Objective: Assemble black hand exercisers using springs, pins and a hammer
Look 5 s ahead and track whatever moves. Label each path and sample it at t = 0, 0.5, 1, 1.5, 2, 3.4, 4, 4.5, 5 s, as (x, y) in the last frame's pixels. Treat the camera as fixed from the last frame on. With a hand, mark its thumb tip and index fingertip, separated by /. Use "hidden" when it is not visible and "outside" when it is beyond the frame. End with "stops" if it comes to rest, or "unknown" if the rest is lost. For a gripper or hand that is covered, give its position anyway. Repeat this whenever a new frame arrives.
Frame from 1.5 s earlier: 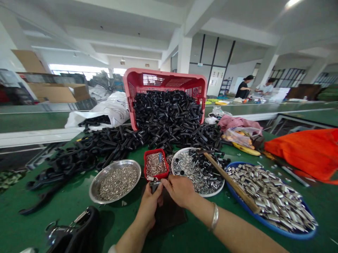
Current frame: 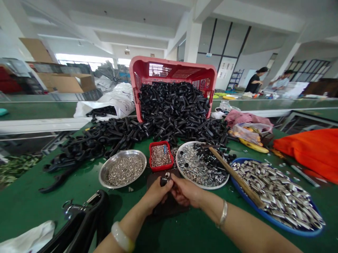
wooden-handled hammer: (232, 173) (232, 173) (232, 173) (228, 168) (230, 169) (230, 170) (219, 179) (194, 184) (216, 169)
left hand: (174, 180)/(170, 183) (169, 198)/(167, 178) (161, 161)/(159, 159) (160, 155)/(159, 157) (161, 160)/(159, 157) (170, 177)/(177, 165) (170, 191)/(166, 172) (170, 193)/(162, 178) (172, 186)/(161, 174)
right hand: (173, 174)/(173, 197) (172, 182)/(170, 179) (210, 167)/(213, 164) (226, 173)/(229, 166) (226, 173)/(228, 165) (228, 172)/(230, 167) (223, 198)/(222, 176) (210, 208)/(201, 187) (218, 173)/(217, 164)

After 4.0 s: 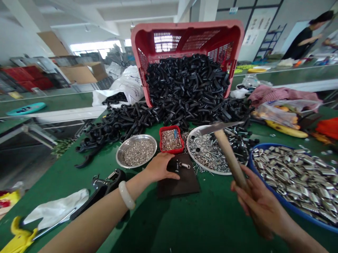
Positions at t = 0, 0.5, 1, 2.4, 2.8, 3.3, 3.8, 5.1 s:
black exerciser handle with metal spring: (174, 167) (173, 166) (174, 162) (179, 158) (180, 168) (180, 170) (180, 165) (179, 169)
black curved exerciser handle: hidden hidden hidden (151, 145) (170, 175) (169, 176) (172, 170) hidden
wooden-handled hammer: (234, 167) (205, 171) (232, 156) (236, 163) stops
left hand: (180, 175)/(176, 156) (180, 176)/(172, 161) (181, 170)/(170, 158) (159, 129)/(160, 137) (172, 144)/(179, 154) (174, 147)/(181, 152) (175, 150)/(178, 166) (184, 188)/(182, 155)
right hand: (239, 187)/(239, 164) (221, 194)/(212, 173) (234, 160)/(234, 151) (179, 147)/(178, 148) (182, 154)/(185, 156) (182, 157)/(185, 160) (179, 162)/(181, 163) (174, 142)/(175, 141)

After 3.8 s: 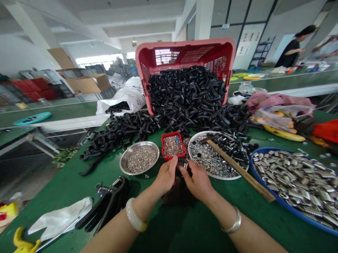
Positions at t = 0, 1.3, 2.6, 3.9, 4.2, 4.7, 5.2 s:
black exerciser handle with metal spring: (182, 170) (182, 174) (179, 177) (181, 178) (182, 178) (183, 176) (190, 174)
black curved exerciser handle: (175, 176) hidden (168, 177) (170, 179) (176, 179) hidden hidden
wooden-handled hammer: (237, 167) (237, 167) (237, 167) (237, 167) (237, 167) (230, 161) (226, 165)
left hand: (177, 156)/(181, 171) (187, 193)/(184, 161) (175, 156)/(177, 154) (179, 165)/(177, 165) (181, 166)/(179, 166) (187, 188)/(181, 168) (185, 175)/(179, 175)
right hand: (182, 167)/(183, 168) (175, 148)/(176, 147) (195, 165)/(191, 165) (194, 170)/(188, 169) (195, 174)/(189, 167) (220, 163)/(214, 154) (192, 175)/(189, 170)

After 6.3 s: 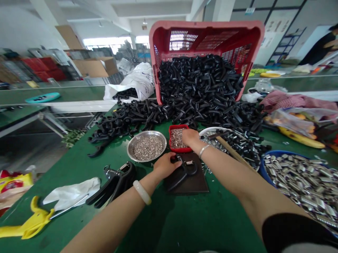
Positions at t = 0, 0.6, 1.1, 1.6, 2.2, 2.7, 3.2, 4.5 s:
black curved exerciser handle: (175, 160) (175, 159) (174, 159) (174, 159) (175, 159) (171, 167) (171, 167) (181, 165)
small blue-handled tool: (186, 130) (186, 127) (196, 148) (199, 152) (200, 139) (188, 136) (179, 134) (179, 134)
left hand: (181, 162)/(176, 155) (181, 162)/(175, 155) (180, 162)/(175, 156) (180, 161)/(176, 156) (181, 162)/(175, 153) (156, 151)/(155, 152) (149, 147)/(150, 148) (179, 159)/(178, 159)
right hand: (182, 135)/(184, 136) (183, 134)/(183, 134) (190, 154)/(194, 154) (188, 156)/(192, 156) (189, 143)/(191, 143) (167, 141)/(169, 140) (156, 147)/(156, 147) (195, 160)/(194, 161)

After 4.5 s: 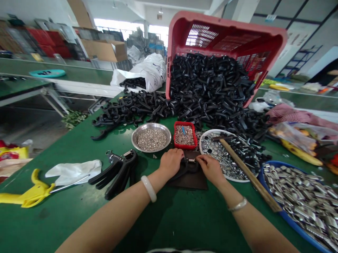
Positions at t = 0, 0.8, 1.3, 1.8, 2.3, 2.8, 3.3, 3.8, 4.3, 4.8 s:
left hand: (183, 156)/(181, 156) (183, 155)/(181, 155) (183, 156)/(181, 156) (191, 149)/(189, 158) (189, 150)/(186, 160) (183, 156)/(185, 154) (186, 160)/(187, 160) stops
right hand: (198, 158)/(196, 160) (199, 161)/(196, 161) (199, 161)/(196, 163) (191, 153)/(186, 153) (189, 155)/(188, 157) (190, 160)/(191, 160) (196, 163)/(195, 163) (196, 165)/(194, 161) (192, 164)/(190, 162) (194, 165)/(191, 162)

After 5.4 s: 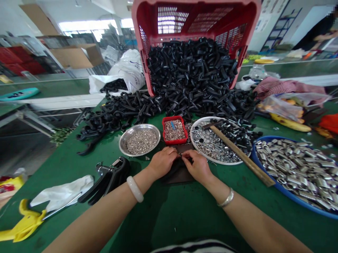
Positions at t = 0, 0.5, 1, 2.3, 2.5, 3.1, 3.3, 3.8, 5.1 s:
black exerciser handle with metal spring: (176, 167) (176, 167) (176, 166) (176, 170) (175, 170) (175, 170) (175, 170) (176, 169) (185, 161)
wooden-handled hammer: (238, 153) (238, 153) (238, 153) (238, 153) (238, 153) (238, 153) (238, 153) (238, 153) (240, 171)
left hand: (177, 157)/(178, 156) (173, 158)/(175, 153) (174, 160)/(172, 143) (177, 158)/(173, 145) (176, 157)/(173, 145) (176, 157)/(173, 145) (175, 158)/(173, 145) (175, 158)/(172, 145) (179, 171)/(182, 158)
right hand: (185, 157)/(182, 157) (189, 154)/(187, 153) (196, 159)/(193, 157) (180, 156)/(180, 157) (181, 156)/(181, 157) (181, 157)/(181, 158) (182, 158)/(180, 159) (185, 160)/(180, 157) (253, 206)/(245, 176)

